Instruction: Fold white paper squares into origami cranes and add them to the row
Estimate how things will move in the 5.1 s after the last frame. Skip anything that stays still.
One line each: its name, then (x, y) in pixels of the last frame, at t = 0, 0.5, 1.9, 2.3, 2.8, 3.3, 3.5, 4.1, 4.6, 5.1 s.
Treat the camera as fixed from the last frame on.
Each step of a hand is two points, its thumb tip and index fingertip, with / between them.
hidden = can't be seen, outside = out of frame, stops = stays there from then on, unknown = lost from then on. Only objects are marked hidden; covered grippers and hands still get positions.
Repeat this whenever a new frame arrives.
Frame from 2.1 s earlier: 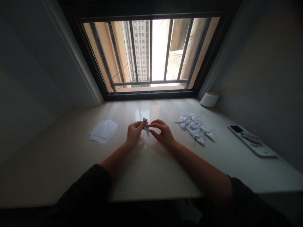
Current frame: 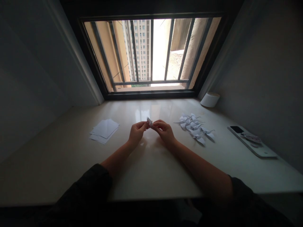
left hand: (149, 122)/(151, 125) (148, 121)/(151, 126) (147, 122)/(148, 125) (149, 123)/(148, 122) (150, 123)/(149, 123) (149, 122)/(148, 124) (147, 121)/(147, 125) (148, 121)/(149, 123) (154, 126)/(152, 121) (152, 126)/(151, 120)
right hand: (152, 127)/(151, 127) (152, 126)/(152, 123) (150, 127)/(149, 123) (150, 129)/(151, 120) (152, 127)/(151, 120) (152, 127)/(152, 119) (152, 127)/(152, 120) (153, 125)/(152, 122) (155, 123)/(154, 123) (155, 124)/(153, 124)

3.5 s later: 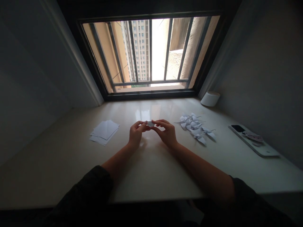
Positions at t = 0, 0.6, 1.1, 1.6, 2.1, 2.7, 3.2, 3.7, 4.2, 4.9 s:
white origami paper crane: (150, 124) (150, 123) (150, 123) (150, 123) (154, 123) (153, 124) (152, 125) (151, 124) (151, 126) (153, 130)
left hand: (147, 122)/(147, 126) (148, 122)/(149, 124) (154, 127)/(152, 122) (152, 126)/(151, 121) (152, 126)/(152, 122) (151, 126)/(151, 120) (153, 128)/(152, 124) (151, 125)/(149, 122) (151, 125)/(149, 120) (156, 132)/(156, 131)

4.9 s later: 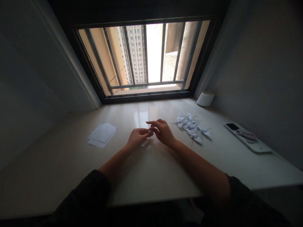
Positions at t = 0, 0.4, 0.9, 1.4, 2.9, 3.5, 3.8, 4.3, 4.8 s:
white origami paper crane: (151, 131) (150, 129) (148, 126) (148, 126) (150, 127) (148, 125) stops
left hand: (154, 133)/(153, 132) (152, 131)/(151, 131) (150, 128)/(150, 128) (151, 129)/(151, 129) (152, 131)/(152, 131) (151, 129)/(150, 129) stops
right hand: (151, 129)/(146, 123) (151, 125)/(151, 125) (153, 123)/(152, 124) (152, 125)/(151, 124) (155, 123)/(154, 124) (152, 125)/(152, 126) (153, 124)/(152, 126) (151, 126)/(150, 127) (151, 127)/(151, 129)

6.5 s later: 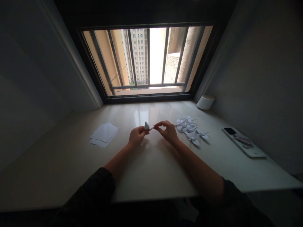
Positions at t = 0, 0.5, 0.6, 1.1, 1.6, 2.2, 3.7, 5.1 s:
right hand: (155, 127)/(155, 126) (155, 126)/(154, 125) (155, 126)/(154, 124) (154, 126)/(153, 125) (154, 127)/(153, 127) (154, 127)/(153, 126) (154, 126)/(153, 126) (150, 130)/(149, 129)

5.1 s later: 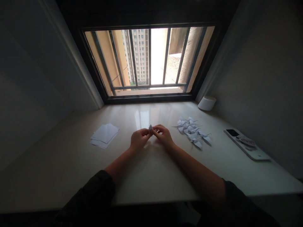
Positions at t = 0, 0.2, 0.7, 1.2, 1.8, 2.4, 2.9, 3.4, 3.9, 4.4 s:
left hand: (153, 133)/(152, 134) (154, 133)/(152, 127) (148, 128)/(149, 129) (147, 127)/(147, 127) (148, 129)/(148, 128) (147, 128)/(148, 127) (149, 129)/(149, 128) (150, 130)/(151, 130) (148, 128)/(148, 127) (150, 129)/(149, 126)
right hand: (151, 131)/(150, 130) (153, 129)/(153, 129) (149, 135)/(149, 134) (151, 132)/(151, 132) (151, 132)/(151, 132) (152, 130)/(151, 131) (152, 130)/(152, 132) (152, 130)/(152, 131) (158, 124)/(153, 126) (156, 126)/(154, 125)

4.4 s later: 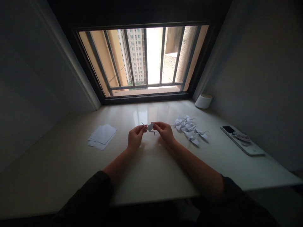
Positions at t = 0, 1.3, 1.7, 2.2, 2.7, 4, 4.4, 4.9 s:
left hand: (147, 128)/(147, 126) (149, 131)/(150, 130) (148, 128)/(147, 132) (148, 129)/(149, 135) (146, 127)/(147, 134) (146, 128)/(148, 135) (149, 129)/(151, 128) (148, 129)/(149, 129)
right hand: (153, 125)/(152, 124) (151, 129)/(153, 133) (150, 129)/(151, 133) (150, 129)/(153, 135) (152, 127)/(152, 133) (156, 124)/(156, 131) stops

